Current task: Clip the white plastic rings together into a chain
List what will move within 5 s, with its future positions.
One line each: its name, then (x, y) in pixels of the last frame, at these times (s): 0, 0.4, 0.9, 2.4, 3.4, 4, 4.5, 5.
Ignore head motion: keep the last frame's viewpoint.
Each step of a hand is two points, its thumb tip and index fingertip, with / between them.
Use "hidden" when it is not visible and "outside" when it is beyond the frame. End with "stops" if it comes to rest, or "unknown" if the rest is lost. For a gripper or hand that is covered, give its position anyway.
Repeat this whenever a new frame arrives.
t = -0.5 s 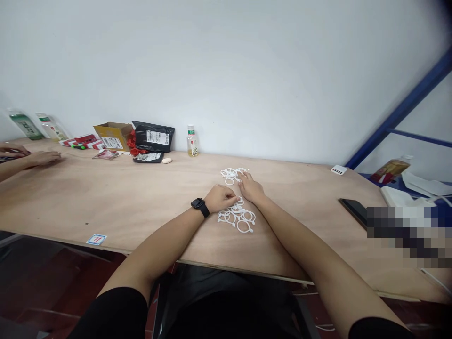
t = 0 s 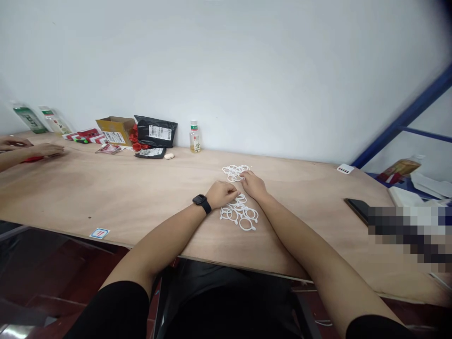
white plastic ring: (241, 176) (236, 183) (237, 182) (238, 188) (239, 197) hidden hidden hidden
white plastic ring: hidden hidden hidden hidden (244, 177) (236, 182) (236, 182) (238, 179)
left hand: (240, 193)/(235, 197) (235, 187)/(235, 186) (235, 181)/(238, 181) (238, 186)/(235, 189) (239, 193)/(239, 194) (236, 187)/(238, 182) (233, 181)/(235, 178) (233, 180)/(233, 178)
right hand: (242, 180)/(239, 177) (239, 184)/(237, 184) (241, 188)/(238, 186) (240, 186)/(236, 186) (248, 183)/(244, 181) (240, 183)/(237, 184) (240, 185)/(237, 179) (245, 178)/(245, 178)

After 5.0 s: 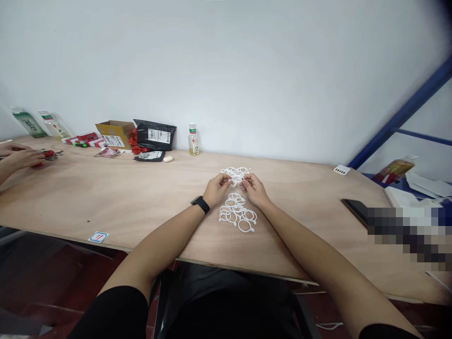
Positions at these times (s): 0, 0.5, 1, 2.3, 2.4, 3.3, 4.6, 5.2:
white plastic ring: (236, 181) (234, 183) (235, 186) (239, 199) hidden hidden hidden hidden
white plastic ring: hidden hidden hidden (242, 185) (239, 186) (235, 187) (236, 190) (239, 199)
left hand: (231, 182)/(231, 180) (234, 184)/(232, 181) (234, 185)/(234, 183) (239, 193)/(240, 192) (235, 187)/(237, 185) (236, 194)/(236, 194) (236, 187)/(234, 189) (237, 194)/(237, 196)
right hand: (243, 180)/(243, 180) (252, 178)/(251, 178) (237, 184)/(234, 184) (248, 187)/(243, 188) (246, 187)/(241, 188) (237, 185)/(237, 184) (236, 185)/(237, 186) (244, 183)/(241, 177)

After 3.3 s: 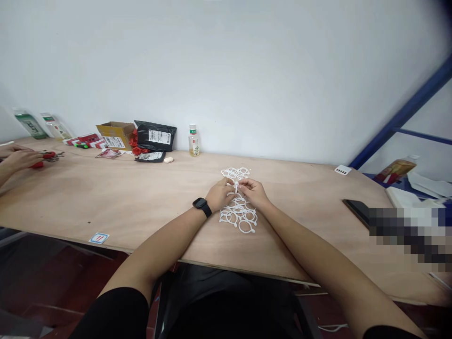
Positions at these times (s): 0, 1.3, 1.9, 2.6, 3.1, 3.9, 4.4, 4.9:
white plastic ring: (236, 187) (237, 191) (240, 200) hidden hidden hidden hidden hidden
white plastic ring: hidden hidden (243, 177) (241, 184) (244, 178) (240, 185) (239, 190) (240, 193)
left hand: (237, 195)/(237, 194) (236, 187)/(235, 189) (238, 195)/(238, 196) (232, 188)/(233, 189) (233, 187)/(234, 186) (236, 188)/(239, 184) (238, 188)/(238, 190) (238, 188)/(238, 191)
right hand: (237, 185)/(238, 184) (237, 186)/(237, 187) (245, 184)/(241, 177) (242, 188)/(243, 182) (248, 181)/(244, 178) (242, 185)/(242, 180) stops

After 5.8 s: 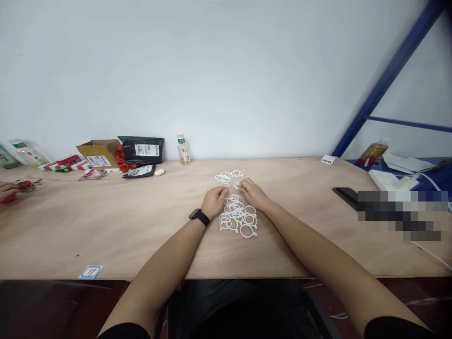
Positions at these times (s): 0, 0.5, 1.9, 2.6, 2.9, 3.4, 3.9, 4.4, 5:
white plastic ring: (238, 186) (232, 190) (236, 201) hidden hidden hidden hidden hidden hidden
white plastic ring: (225, 186) (225, 186) (225, 186) (229, 188) (229, 187) (230, 191) (229, 192) (231, 199) hidden
left hand: (228, 189)/(230, 193) (233, 191)/(233, 188) (236, 197)/(234, 202) (225, 187)/(228, 189) (230, 189)/(226, 185) (230, 189)/(230, 188) (228, 189)/(229, 190) (229, 192)/(231, 193) (223, 188)/(223, 184)
right hand: (239, 188)/(239, 191) (235, 190)/(233, 188) (232, 190)/(227, 186) (233, 190)/(233, 192) (233, 189)/(231, 184) (231, 188)/(230, 187) (232, 186)/(232, 188) (230, 187)/(227, 183) (226, 184)/(225, 179)

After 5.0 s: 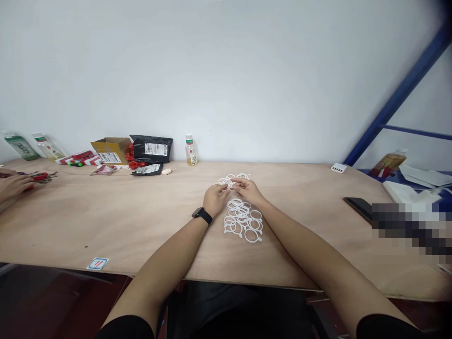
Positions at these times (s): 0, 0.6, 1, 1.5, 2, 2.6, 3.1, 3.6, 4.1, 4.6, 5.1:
white plastic ring: (230, 186) (232, 190) (232, 191) (236, 200) hidden hidden hidden hidden hidden hidden hidden
white plastic ring: hidden hidden hidden (237, 187) (231, 189) (232, 192) (234, 196) hidden hidden hidden hidden
white plastic ring: hidden hidden hidden hidden hidden hidden (242, 177) (243, 178) (237, 185) (230, 187) (230, 189)
left hand: (229, 191)/(229, 187) (230, 190)/(231, 189) (230, 190)/(231, 191) (234, 196)/(237, 194) (229, 190)/(231, 189) (229, 189)/(232, 190) (231, 192)/(234, 194) (235, 196)/(236, 199) (233, 195)/(234, 197) (229, 189)/(229, 185) (230, 188)/(231, 185)
right hand: (233, 187)/(231, 181) (231, 189)/(232, 188) (235, 184)/(234, 185) (240, 190)/(235, 183) (230, 187)/(231, 186) (231, 187)/(232, 187) (243, 180)/(242, 180) (243, 184)/(242, 181) (242, 184)/(238, 181) (232, 189)/(230, 186) (232, 187)/(228, 186)

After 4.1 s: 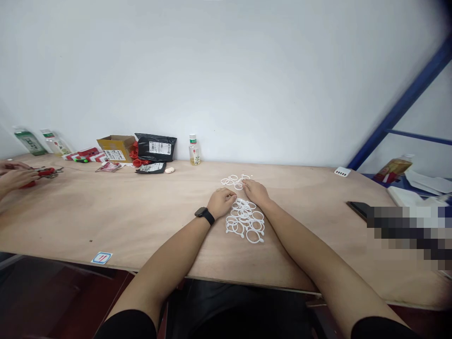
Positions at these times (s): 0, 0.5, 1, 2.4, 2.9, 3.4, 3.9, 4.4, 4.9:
white plastic ring: (239, 186) (233, 187) (233, 189) (241, 201) hidden hidden hidden hidden hidden
white plastic ring: hidden hidden hidden (240, 188) (235, 188) (233, 185) (232, 187) (232, 191) (240, 202)
left hand: (236, 195)/(236, 197) (231, 189)/(231, 185) (232, 188)/(233, 185) (239, 199)/(241, 199) (232, 194)/(234, 183) (232, 190)/(232, 190) (231, 187)/(232, 186) (229, 187)/(230, 188) (238, 197)/(240, 199)
right hand: (244, 185)/(240, 181) (234, 189)/(232, 187) (235, 187)/(230, 186) (239, 188)/(238, 187) (235, 185)/(234, 185) (236, 184)/(236, 184) (232, 187)/(232, 186) (231, 186)/(230, 186) (242, 190)/(240, 187)

